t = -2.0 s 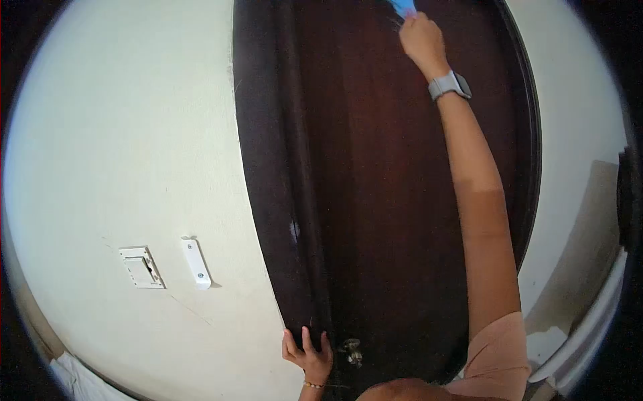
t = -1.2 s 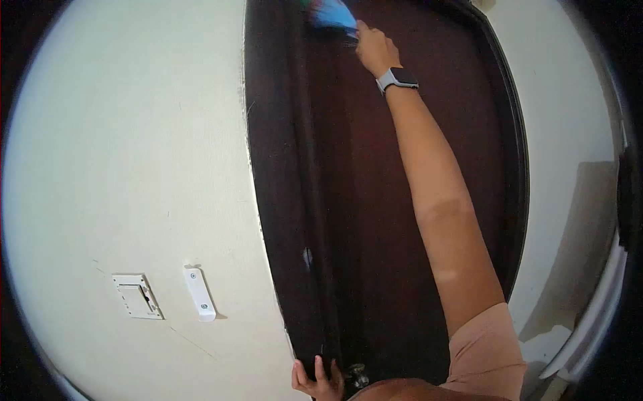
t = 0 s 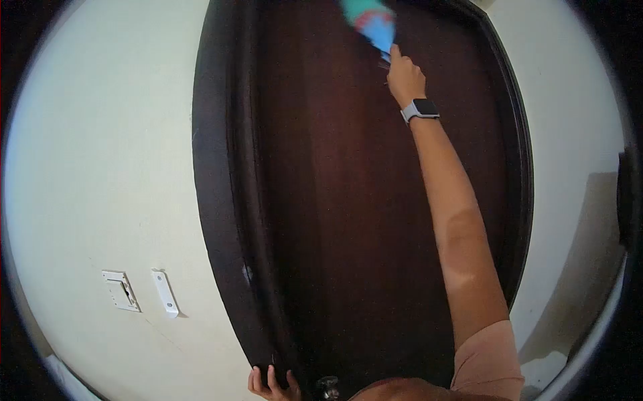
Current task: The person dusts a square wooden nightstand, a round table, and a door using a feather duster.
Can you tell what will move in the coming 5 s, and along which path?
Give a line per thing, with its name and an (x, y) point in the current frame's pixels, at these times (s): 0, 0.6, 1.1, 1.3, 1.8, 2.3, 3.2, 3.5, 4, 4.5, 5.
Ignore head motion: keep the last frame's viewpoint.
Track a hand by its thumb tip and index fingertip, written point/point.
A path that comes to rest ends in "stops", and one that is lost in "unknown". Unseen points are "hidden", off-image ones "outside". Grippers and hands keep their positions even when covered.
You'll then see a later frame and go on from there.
multicolored feather duster: (371, 18) (443, 40) (480, 68) (484, 75) (405, 33) (338, 20) (391, 52) (451, 65) (492, 94) (445, 66) (336, 65)
left hand: (287, 372)/(269, 367) (285, 374)/(264, 368) (292, 371)/(267, 366) (295, 371)/(268, 367) (290, 372)/(266, 367) (288, 375)/(265, 370) (287, 374)/(265, 368) (289, 373)/(269, 367) (293, 372)/(268, 367) (300, 364)/(309, 361) (457, 383)/(490, 391)
right hand: (397, 60)/(397, 54) (450, 82)/(452, 72) (481, 98)/(482, 89) (488, 107)/(490, 99) (421, 69)/(418, 61) (359, 62)/(354, 46) (436, 93)/(434, 78) (464, 108)/(465, 96) (488, 128)/(491, 119) (451, 110)/(452, 99) (369, 93)/(363, 75)

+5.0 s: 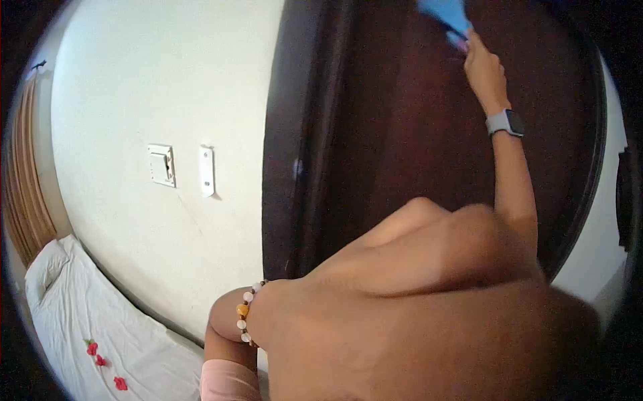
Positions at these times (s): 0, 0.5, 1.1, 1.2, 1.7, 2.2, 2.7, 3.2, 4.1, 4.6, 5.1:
multicolored feather duster: (443, 7) (399, 12) (407, 18) (460, 8) (457, 19) (448, 54) (490, 72) (542, 117) (515, 105) (455, 87) (420, 107)
left hand: (466, 359)/(485, 389) (451, 370)/(469, 389) (395, 323)/(424, 328) (357, 271)/(386, 279) (332, 322)/(340, 312) (333, 332)/(336, 323) (325, 318)/(327, 311) stops
right hand: (470, 45)/(468, 27) (457, 55)/(452, 33) (472, 70)/(463, 43) (486, 72)/(485, 46) (497, 93)/(496, 64) (507, 111)/(506, 83) (515, 135)/(522, 115) (548, 170)/(553, 165) (517, 129)/(516, 126) (470, 111)/(472, 109) (471, 136)/(478, 129)

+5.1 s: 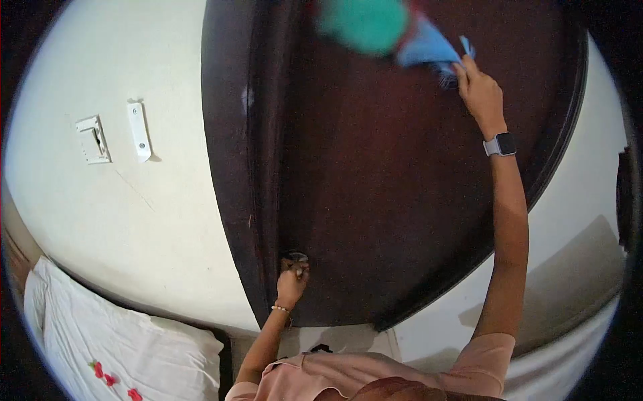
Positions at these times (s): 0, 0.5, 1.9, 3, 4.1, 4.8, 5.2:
multicolored feather duster: (394, 30) (364, 83) (355, 184) (452, 36) (539, 116) (453, 87) (420, 86)
right hand: (456, 65)/(462, 59) (445, 98)/(448, 87) (395, 228)/(401, 220) (480, 101)/(480, 99) (528, 127)/(528, 129) (483, 144)/(485, 141) (446, 155)/(448, 151)

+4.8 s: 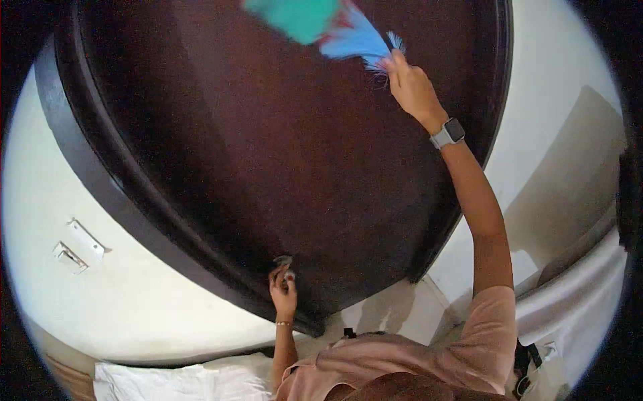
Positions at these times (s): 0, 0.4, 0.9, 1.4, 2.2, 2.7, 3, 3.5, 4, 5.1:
multicolored feather duster: (323, 24) (278, 48) (330, 19) (368, 22) (461, 44) (398, 16) (321, 36) (264, 143) (324, 170) (328, 249)
left hand: (288, 277)/(288, 267) (290, 279)/(287, 266) (291, 277)/(288, 265) (294, 278)/(292, 267) (295, 277)/(292, 266) (261, 287)/(267, 282) (211, 287)/(185, 280) (238, 277)/(198, 277) stops
right hand: (393, 62)/(396, 58) (347, 100)/(350, 94) (367, 72)/(364, 56) (404, 76)/(406, 76) (460, 61)/(460, 62) (398, 79)/(400, 80) (345, 107)/(351, 107) (311, 181)/(317, 174) (329, 223)/(338, 215) (361, 264)/(361, 250)

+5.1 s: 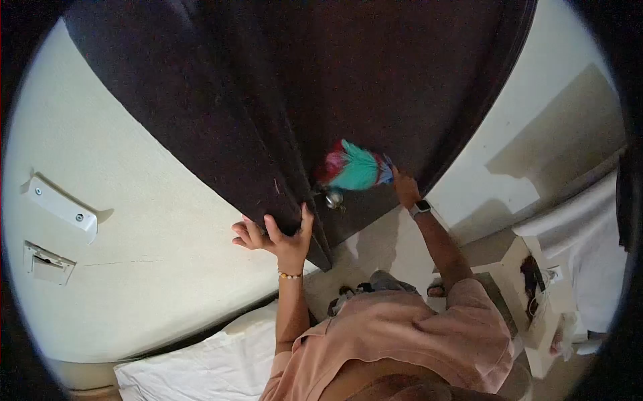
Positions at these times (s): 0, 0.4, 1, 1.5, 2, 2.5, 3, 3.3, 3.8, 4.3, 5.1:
multicolored feather duster: (359, 168) (365, 167) (369, 136) (371, 140) (367, 149) (346, 74) outside outside (480, 8) (386, 15) (341, 168)
left hand: (303, 206)/(264, 214) (307, 226)/(265, 235) (395, 207)/(390, 192) (394, 202)/(387, 195) (392, 202)/(385, 193) (346, 183)/(346, 173) (342, 185)/(337, 177) (347, 193)/(341, 185) (340, 196)/(340, 183) (342, 198)/(342, 186) (339, 202)/(336, 190)
right hand: (396, 182)/(394, 166) (378, 205)/(379, 187) (389, 190)/(383, 182) (386, 190)/(381, 183) (384, 196)/(381, 185) (403, 103)/(404, 90) (462, 24)/(461, 22) (488, 25)/(483, 28) (461, 47)/(456, 49) (421, 70)/(413, 68) (387, 163)/(386, 157)

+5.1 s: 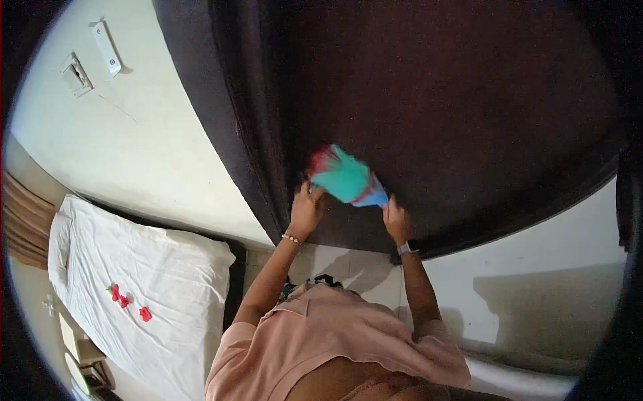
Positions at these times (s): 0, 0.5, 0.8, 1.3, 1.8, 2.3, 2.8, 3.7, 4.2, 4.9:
multicolored feather duster: (347, 178) (353, 182) (473, 111) (563, 133) (557, 168) (494, 130) (355, 186) (514, 100) (559, 168) (414, 172)
right hand: (386, 204)/(391, 199) (391, 208)/(399, 197) (454, 169)/(456, 164) (529, 164)/(529, 162) (519, 188)/(516, 187) (458, 177)/(455, 179) (396, 206)/(402, 203) (491, 157)/(492, 154) (521, 185)/(516, 183) (410, 209)/(416, 204)

